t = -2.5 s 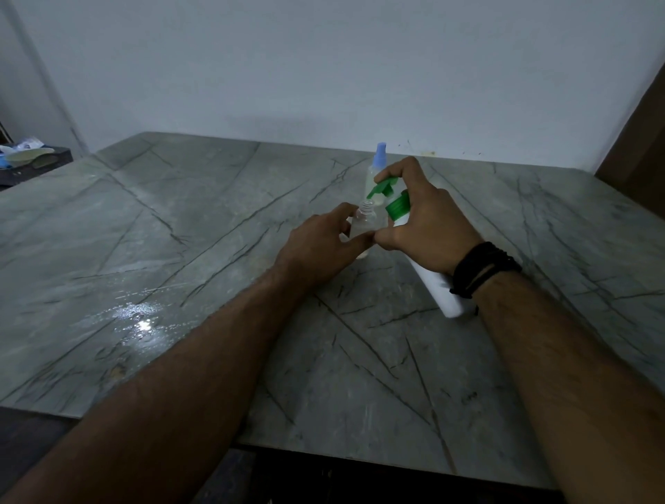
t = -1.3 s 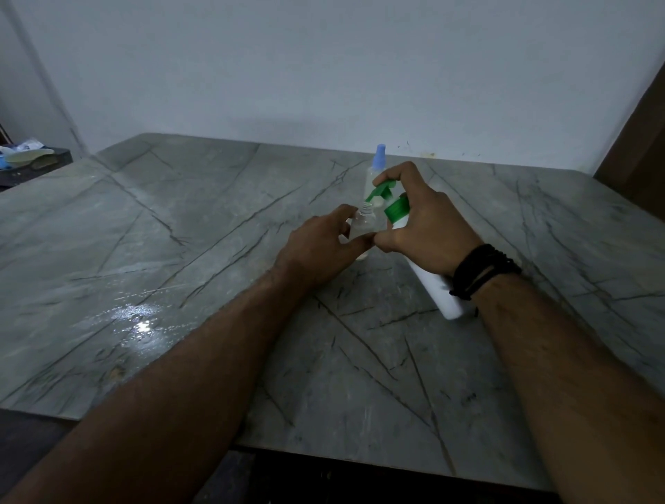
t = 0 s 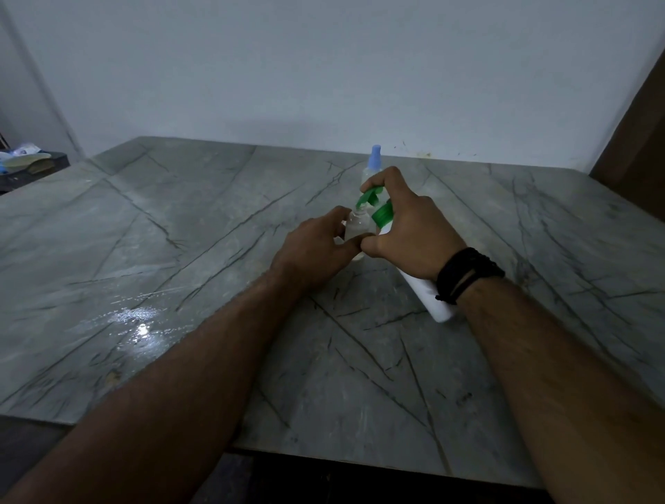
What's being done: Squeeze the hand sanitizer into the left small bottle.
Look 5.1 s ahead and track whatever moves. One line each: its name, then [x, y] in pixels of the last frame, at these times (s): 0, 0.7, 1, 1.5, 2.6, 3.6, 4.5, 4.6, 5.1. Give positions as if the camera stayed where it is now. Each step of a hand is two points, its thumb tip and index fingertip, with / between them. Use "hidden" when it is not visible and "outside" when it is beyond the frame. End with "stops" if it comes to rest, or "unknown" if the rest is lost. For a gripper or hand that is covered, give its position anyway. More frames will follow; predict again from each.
right hand: [358, 242]/[363, 190] [361, 238]/[370, 184] stops

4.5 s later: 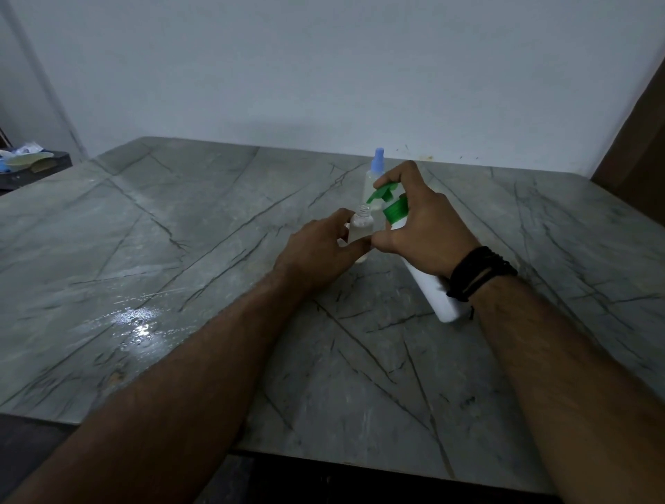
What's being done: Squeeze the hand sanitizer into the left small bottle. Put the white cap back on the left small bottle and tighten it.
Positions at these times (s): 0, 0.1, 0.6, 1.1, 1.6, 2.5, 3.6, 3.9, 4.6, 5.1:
white Dettol bottle with green pump: [420, 265] [420, 263] [418, 264] [418, 264] [421, 244] [432, 212] [446, 212] stops
white spray cap with dip tube: hidden hidden hidden hidden hidden hidden [320, 222] [290, 179] [306, 146] [351, 183]
left hand: [374, 236]/[357, 214] [374, 236]/[357, 213] [373, 236]/[358, 215] [373, 235]/[358, 215] [379, 235]/[358, 211] [365, 228]/[361, 190] [332, 227]/[319, 218] [306, 183]/[300, 175] [315, 144]/[314, 143] [359, 194]/[350, 179]
right hand: [368, 239]/[376, 185] [370, 237]/[380, 187] [368, 239]/[375, 185] [370, 239]/[375, 183] [381, 214]/[406, 155] [404, 179]/[479, 132] [343, 248]/[368, 199] [340, 243]/[359, 206] stops

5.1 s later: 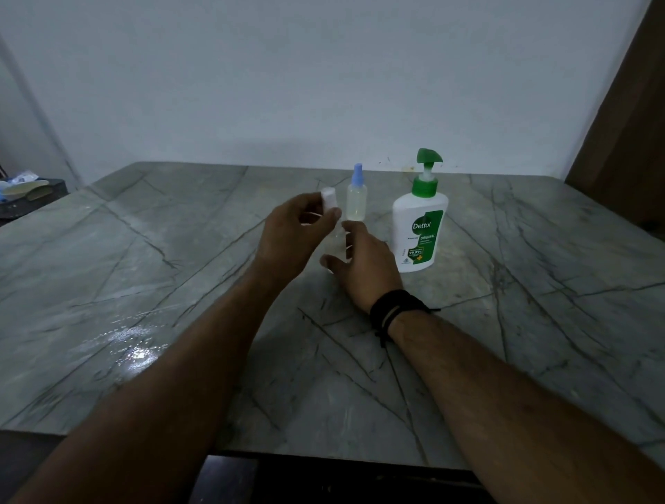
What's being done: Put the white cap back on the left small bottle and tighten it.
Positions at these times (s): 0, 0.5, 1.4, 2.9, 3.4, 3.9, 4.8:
left hand: [337, 210]/[329, 196] [341, 218]/[332, 208] [338, 219]/[331, 205] [338, 217]/[336, 215] [335, 218]/[333, 208] [347, 223]/[326, 217] [344, 221]/[334, 217]

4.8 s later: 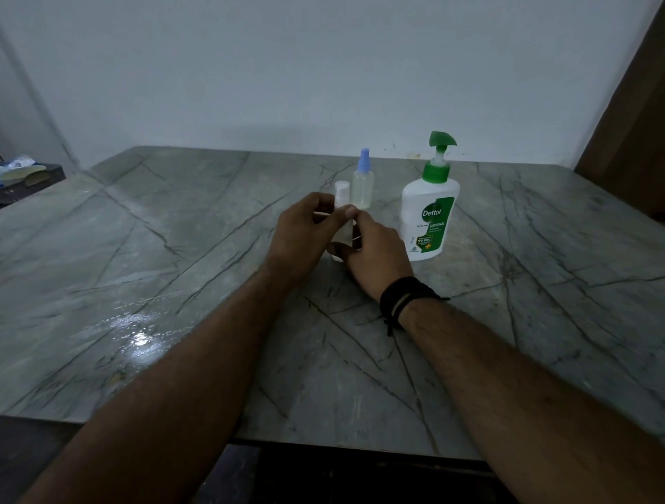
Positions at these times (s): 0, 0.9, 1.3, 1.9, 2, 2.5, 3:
white Dettol bottle with green pump: [430, 208] [430, 208] [430, 208] [414, 187] [414, 181] [413, 165] [413, 163]
small clear plastic bottle: [343, 236] [341, 234] [335, 236] [314, 206] [313, 200] [311, 189] [310, 189]
white spray cap with dip tube: [342, 194] [342, 199] [335, 199] [313, 172] [312, 169] [309, 160] [309, 159]
left hand: [352, 206]/[341, 202] [357, 241]/[337, 219] [347, 241]/[328, 225] [326, 215]/[309, 204] [324, 212]/[307, 201] [321, 198]/[304, 188] [323, 201]/[299, 181]
right hand: [330, 243]/[344, 212] [368, 267]/[381, 238] [392, 253]/[470, 207] [389, 224]/[423, 201] [390, 221]/[421, 194] [395, 200]/[413, 174] [400, 186]/[432, 157]

